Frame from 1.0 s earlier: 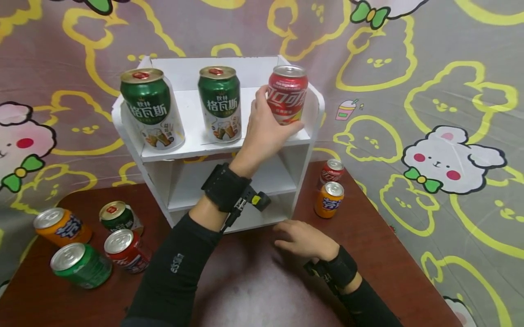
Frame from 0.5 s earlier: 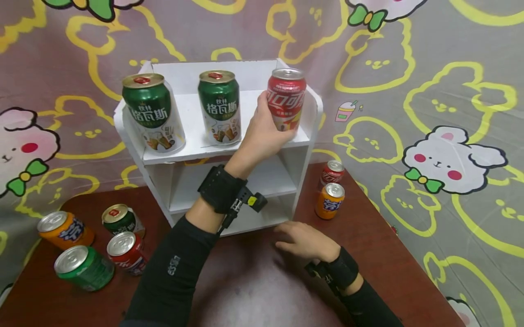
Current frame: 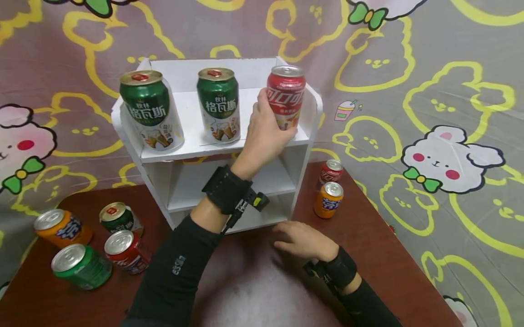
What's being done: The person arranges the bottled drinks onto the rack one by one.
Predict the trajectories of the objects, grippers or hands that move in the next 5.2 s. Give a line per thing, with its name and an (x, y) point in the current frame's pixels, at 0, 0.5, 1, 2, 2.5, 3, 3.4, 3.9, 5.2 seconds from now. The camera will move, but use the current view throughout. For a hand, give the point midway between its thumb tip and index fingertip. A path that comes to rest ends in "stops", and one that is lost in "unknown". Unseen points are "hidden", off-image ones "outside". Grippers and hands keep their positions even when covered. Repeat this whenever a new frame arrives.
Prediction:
left hand: (282, 106) (278, 108) (280, 107) (274, 118) (266, 182) (232, 226) (217, 249) (207, 253) (211, 256)
right hand: (273, 239) (273, 239) (273, 239) (273, 240) (274, 241) (283, 239) (305, 235) (341, 223) (327, 192)

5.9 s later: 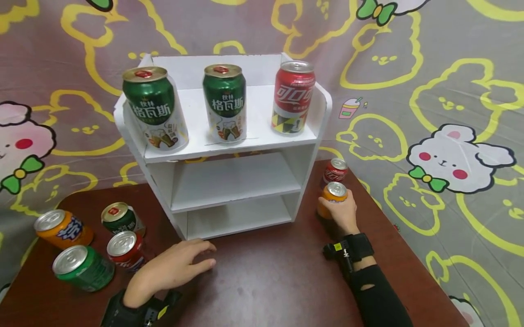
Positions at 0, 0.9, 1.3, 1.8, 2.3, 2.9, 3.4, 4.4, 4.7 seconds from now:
orange Fanta can: (331, 200) (330, 206) (331, 211) (324, 212) (301, 198) (286, 183) (275, 178) (267, 173) (262, 173)
right hand: (330, 194) (324, 205) (326, 209) (317, 209) (295, 192) (279, 177) (269, 172) (260, 170) (254, 172)

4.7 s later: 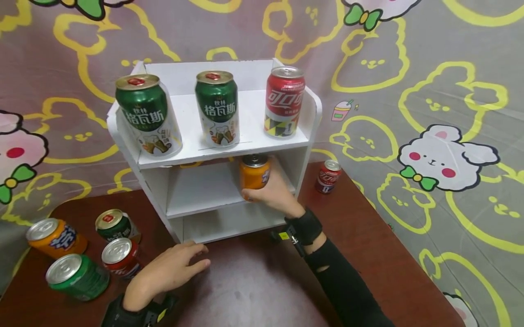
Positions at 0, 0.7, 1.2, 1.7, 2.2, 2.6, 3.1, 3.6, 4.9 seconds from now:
orange Fanta can: (255, 175) (243, 177) (234, 177) (222, 178) (213, 180) (204, 181) (197, 182) (193, 182) (190, 183)
left hand: (208, 260) (209, 260) (209, 260) (210, 260) (209, 260) (208, 261) (207, 260) (204, 257) (196, 254)
right hand: (248, 175) (238, 178) (229, 181) (218, 185) (208, 187) (199, 191) (191, 193) (189, 189) (188, 188)

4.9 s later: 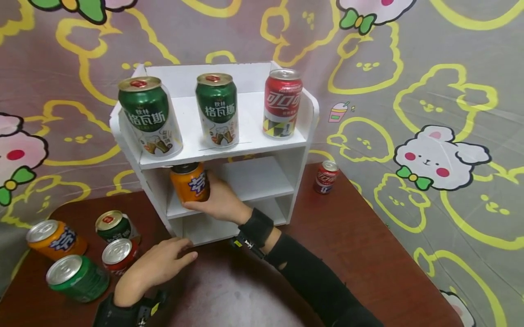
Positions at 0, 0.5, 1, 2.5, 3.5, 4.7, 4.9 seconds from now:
orange Fanta can: (190, 183) (187, 183) (187, 183) (177, 183) stops
left hand: (196, 254) (195, 254) (195, 255) (195, 254) (195, 254) (186, 258) (174, 249)
right hand: (188, 189) (188, 189) (184, 184) (176, 181) (190, 189) (264, 234) (265, 237)

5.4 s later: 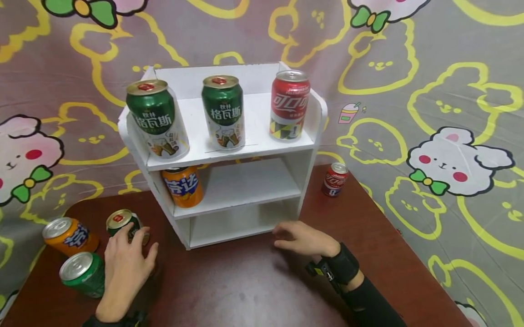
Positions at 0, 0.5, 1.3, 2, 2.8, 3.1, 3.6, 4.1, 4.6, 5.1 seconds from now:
red Coca-Cola can: (134, 257) (138, 258) (136, 258) (143, 258) (166, 260) (185, 247) (213, 219) (228, 202) (232, 193) (234, 187)
left hand: (150, 238) (138, 239) (135, 250) (144, 255) (173, 253) (193, 242) (220, 213) (233, 196) (239, 187) (238, 178)
right hand: (273, 240) (277, 241) (279, 241) (281, 242) stops

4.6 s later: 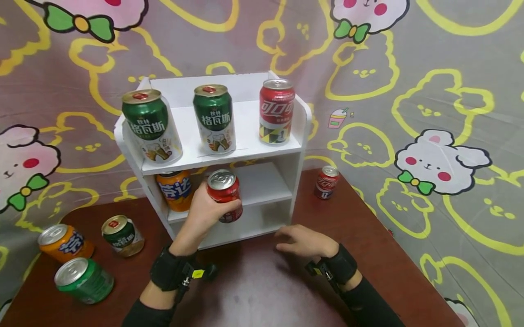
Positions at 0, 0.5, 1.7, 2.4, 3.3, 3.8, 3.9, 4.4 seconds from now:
red Coca-Cola can: (224, 195) (226, 189) (224, 183) stops
left hand: (231, 189) (230, 181) (228, 184) (227, 182) stops

